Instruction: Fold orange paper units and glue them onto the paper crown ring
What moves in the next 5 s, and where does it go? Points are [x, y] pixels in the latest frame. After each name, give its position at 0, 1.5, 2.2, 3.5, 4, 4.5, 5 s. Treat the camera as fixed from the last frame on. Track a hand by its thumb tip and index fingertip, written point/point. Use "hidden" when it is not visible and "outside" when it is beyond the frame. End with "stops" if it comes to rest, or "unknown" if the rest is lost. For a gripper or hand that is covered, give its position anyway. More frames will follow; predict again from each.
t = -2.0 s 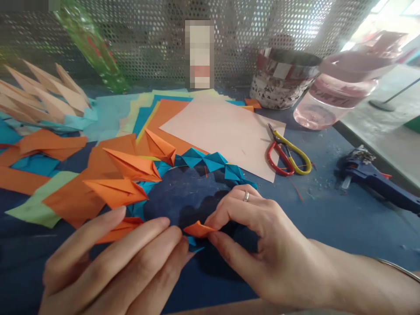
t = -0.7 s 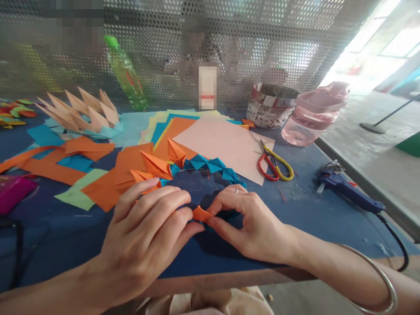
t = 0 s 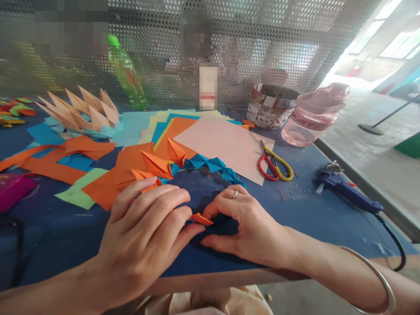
blue paper crown ring with orange spikes: [194, 185] [193, 185] [193, 184] [193, 185] [194, 184] [196, 183] [193, 173]
folded orange paper unit: [201, 219] [201, 227] [195, 226] [196, 229] [201, 220] [202, 224] [212, 201]
left hand: [195, 218]/[192, 218] [197, 222]/[198, 210] [187, 219]/[192, 209] [189, 223]/[194, 212] [189, 226]/[198, 208] [186, 272]/[180, 214] [93, 247]/[98, 231]
right hand: [205, 240]/[205, 220] [200, 228]/[199, 224] [199, 228]/[198, 221] [198, 228]/[202, 226] [198, 223]/[203, 223] [201, 234]/[201, 216] [201, 205]/[205, 202]

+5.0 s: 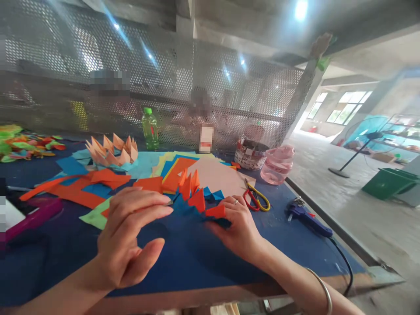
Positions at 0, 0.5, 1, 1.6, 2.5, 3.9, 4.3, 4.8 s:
blue paper crown ring with orange spikes: [199, 199] [203, 160] [200, 173] stops
folded orange paper unit: [215, 212] [203, 162] [198, 178] stops
small orange paper sheet: [148, 185] [148, 188] [147, 191] [182, 197] [179, 183] [177, 180] stops
left hand: [155, 231]/[172, 214] [150, 187]/[156, 182] [149, 202]/[150, 199] [180, 191]/[175, 197] [179, 176]/[179, 174] [173, 173]/[174, 171] stops
right hand: [205, 223]/[207, 221] [201, 175]/[205, 172] [207, 189]/[206, 174] [214, 199]/[210, 205] [206, 206]/[209, 207] [152, 287]/[130, 313] [193, 210]/[190, 211] [139, 302]/[142, 306]

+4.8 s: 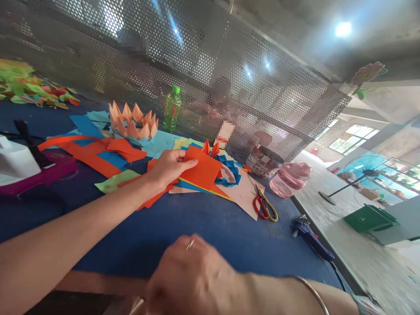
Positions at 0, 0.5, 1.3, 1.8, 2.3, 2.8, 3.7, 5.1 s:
small orange paper sheet: [200, 168] [205, 176] [211, 187] [222, 188] [224, 189] [225, 191] [223, 193] [222, 198]
right hand: [156, 285]/[158, 289] [177, 279]/[164, 273] [233, 201]/[232, 180] [231, 196]/[233, 201] [233, 194]/[241, 205] [235, 194]/[241, 203] [232, 193]/[231, 192] [227, 203]/[224, 204]

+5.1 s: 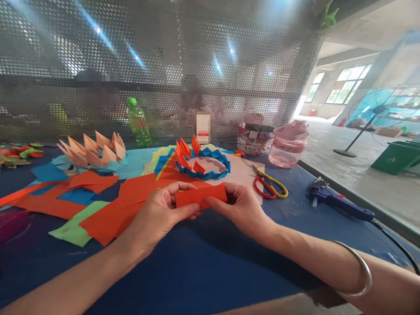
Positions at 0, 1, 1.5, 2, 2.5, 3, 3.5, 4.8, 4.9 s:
small orange paper sheet: [201, 196] [200, 197] [195, 188] [187, 183] [201, 198] [205, 192] [208, 189] [205, 191] [205, 191]
left hand: [205, 205]/[195, 189] [207, 209]/[196, 190] [201, 197]/[187, 183] [195, 192]/[181, 180] [205, 208]/[192, 190] [204, 204]/[187, 188] [198, 200]/[182, 184] [200, 201]/[188, 184] [199, 200]/[187, 184]
right hand: [205, 200]/[208, 201] [203, 209]/[208, 197] [209, 194]/[215, 182] [218, 178]/[223, 172] [200, 211]/[207, 184] [207, 203]/[212, 181] [210, 198]/[216, 177] [208, 200]/[213, 179] [208, 200]/[213, 179]

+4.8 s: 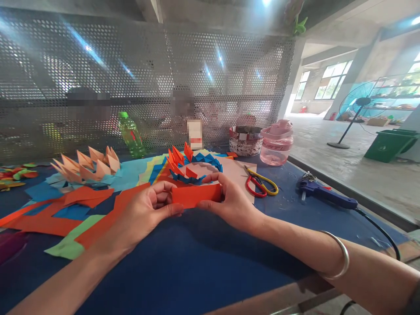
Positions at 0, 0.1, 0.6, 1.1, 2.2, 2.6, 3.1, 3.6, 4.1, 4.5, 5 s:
small orange paper sheet: [196, 196] [196, 196] [198, 195] [192, 204] [192, 201] [204, 188] [193, 201] [192, 205] [189, 207] [185, 210] [187, 200]
left hand: [190, 206]/[180, 191] [190, 205]/[179, 191] [183, 195]/[178, 185] [197, 215]/[193, 216] [193, 209]/[183, 218] [180, 196]/[171, 202] [180, 194]/[187, 195] [182, 197]/[188, 200] [191, 215]/[196, 202] [191, 225]/[198, 210] [194, 218]/[198, 199]
right hand: [199, 204]/[203, 184] [199, 204]/[203, 184] [201, 204]/[204, 184] [194, 213]/[199, 191] [198, 210]/[201, 186] [207, 195]/[210, 176] [203, 206]/[201, 185] [203, 205]/[199, 186] [205, 208]/[196, 191] [194, 225]/[184, 226] [193, 221]/[192, 218]

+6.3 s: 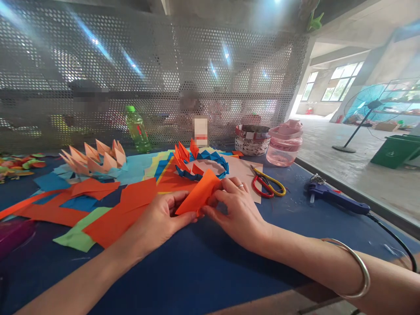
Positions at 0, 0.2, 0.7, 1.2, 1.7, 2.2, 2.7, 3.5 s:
left hand: [204, 214]/[204, 201] [205, 214]/[204, 202] [206, 217]/[206, 201] [205, 217]/[208, 199] [206, 214]/[206, 200] [205, 211]/[201, 199] [205, 212]/[202, 197] [206, 211]/[200, 217]
right hand: [203, 208]/[210, 209] [204, 208]/[211, 209] [206, 207]/[212, 210] [206, 208]/[213, 209] [204, 209]/[213, 211] [204, 204]/[217, 182] [200, 208]/[198, 205] [203, 208]/[201, 206]

